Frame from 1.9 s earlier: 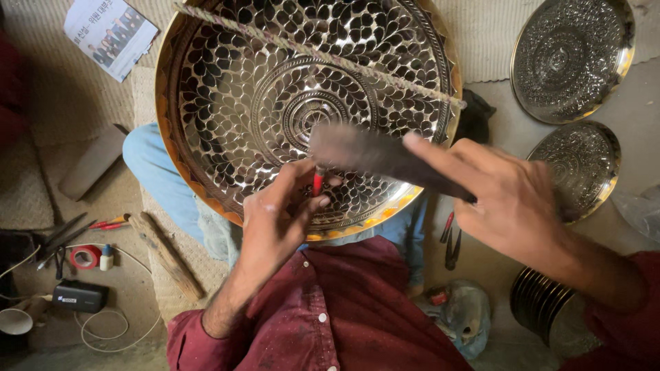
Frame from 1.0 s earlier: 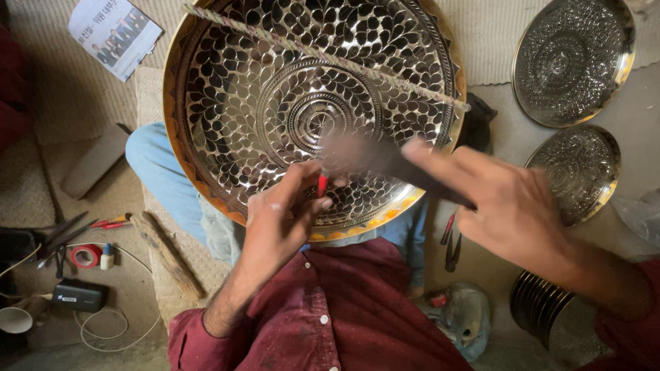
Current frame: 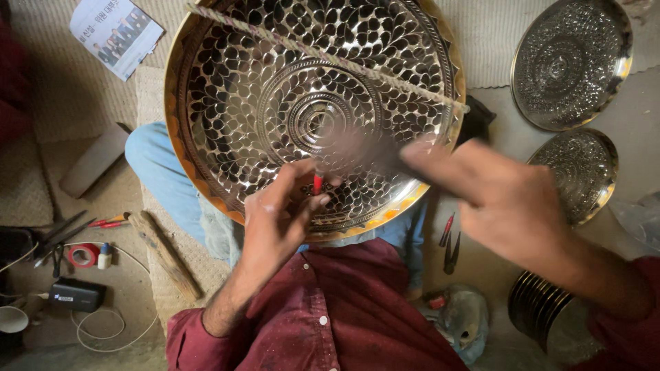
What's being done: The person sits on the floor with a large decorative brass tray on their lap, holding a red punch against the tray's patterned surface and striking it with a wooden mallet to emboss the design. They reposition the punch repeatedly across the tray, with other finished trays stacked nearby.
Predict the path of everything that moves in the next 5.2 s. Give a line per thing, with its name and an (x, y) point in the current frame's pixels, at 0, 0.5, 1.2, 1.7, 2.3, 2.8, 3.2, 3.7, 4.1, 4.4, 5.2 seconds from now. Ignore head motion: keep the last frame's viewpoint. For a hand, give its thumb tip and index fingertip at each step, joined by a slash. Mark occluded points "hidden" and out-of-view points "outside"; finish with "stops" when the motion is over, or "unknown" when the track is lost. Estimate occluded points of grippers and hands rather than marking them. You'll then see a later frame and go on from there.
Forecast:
dark wooden mallet: (394, 161) (489, 200) (414, 153) (412, 129) (401, 152) (403, 146) (402, 145) (400, 164) (401, 150) (413, 140) (395, 157)
red metal punch: (318, 181) (319, 177) (333, 180) (332, 179) (333, 179) (335, 179) (335, 179) (335, 183) (325, 176) (340, 177) (336, 176)
left hand: (319, 195)/(316, 163) (333, 188)/(319, 163) (336, 192)/(336, 164) (333, 189)/(334, 166) (331, 188)/(334, 165) (335, 189)/(337, 167) (332, 190)/(334, 165) (331, 189)/(339, 162) (333, 186)/(329, 164) (340, 182)/(344, 158) (337, 183)/(338, 158)
right hand: (470, 182)/(414, 151) (420, 192)/(457, 179) (464, 175)/(476, 138) (453, 173)/(439, 130) (452, 177)/(441, 123) (460, 173)/(426, 133) (468, 174)/(427, 134) (469, 168)/(419, 134) (466, 165)/(426, 135) (483, 145)/(456, 116) (460, 174)/(447, 118)

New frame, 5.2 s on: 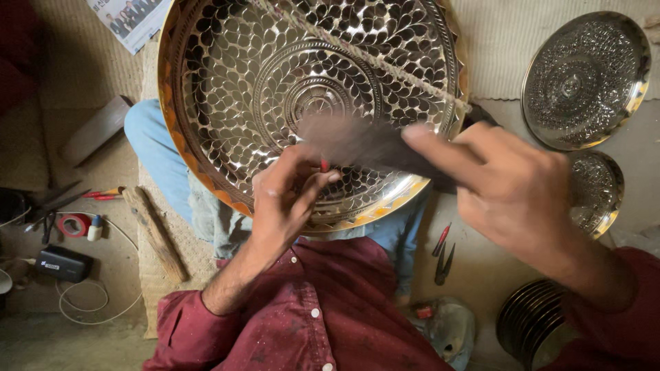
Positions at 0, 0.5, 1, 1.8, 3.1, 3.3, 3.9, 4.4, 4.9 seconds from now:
dark wooden mallet: (387, 150) (392, 139) (391, 138) (405, 144) (497, 261) (484, 261) (459, 224) (431, 212) (481, 221)
red metal punch: (325, 165) (325, 163) (327, 162) (332, 160) (370, 196) (367, 207) stops
left hand: (326, 173)/(328, 146) (322, 172)/(327, 146) (320, 174)/(326, 148) (321, 172)/(325, 142) (352, 203)/(391, 191) (347, 208)/(390, 205) (333, 197)/(387, 203) (333, 192)/(387, 202) (335, 191)/(386, 204)
right hand: (453, 175)/(442, 112) (455, 162)/(430, 110) (450, 171)/(437, 109) (458, 173)/(448, 102) (422, 256)/(478, 243) (427, 259)/(496, 252) (424, 239)/(460, 228) (426, 236)/(457, 220) (437, 235)/(471, 207)

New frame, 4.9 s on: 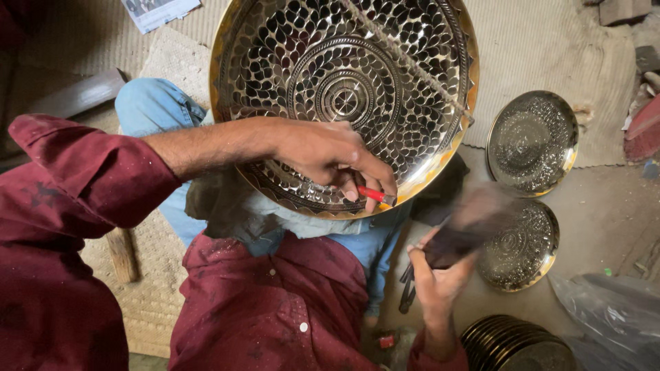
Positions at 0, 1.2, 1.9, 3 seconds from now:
dark wooden mallet: (462, 233) (505, 282) (478, 227) (430, 214)
left hand: (343, 181)/(392, 196) (360, 189)/(398, 195) (362, 191)/(401, 183) (348, 179)/(403, 182)
right hand: (421, 245)/(455, 219) (434, 251)/(497, 266) (415, 240)/(457, 219) (427, 244)/(455, 224)

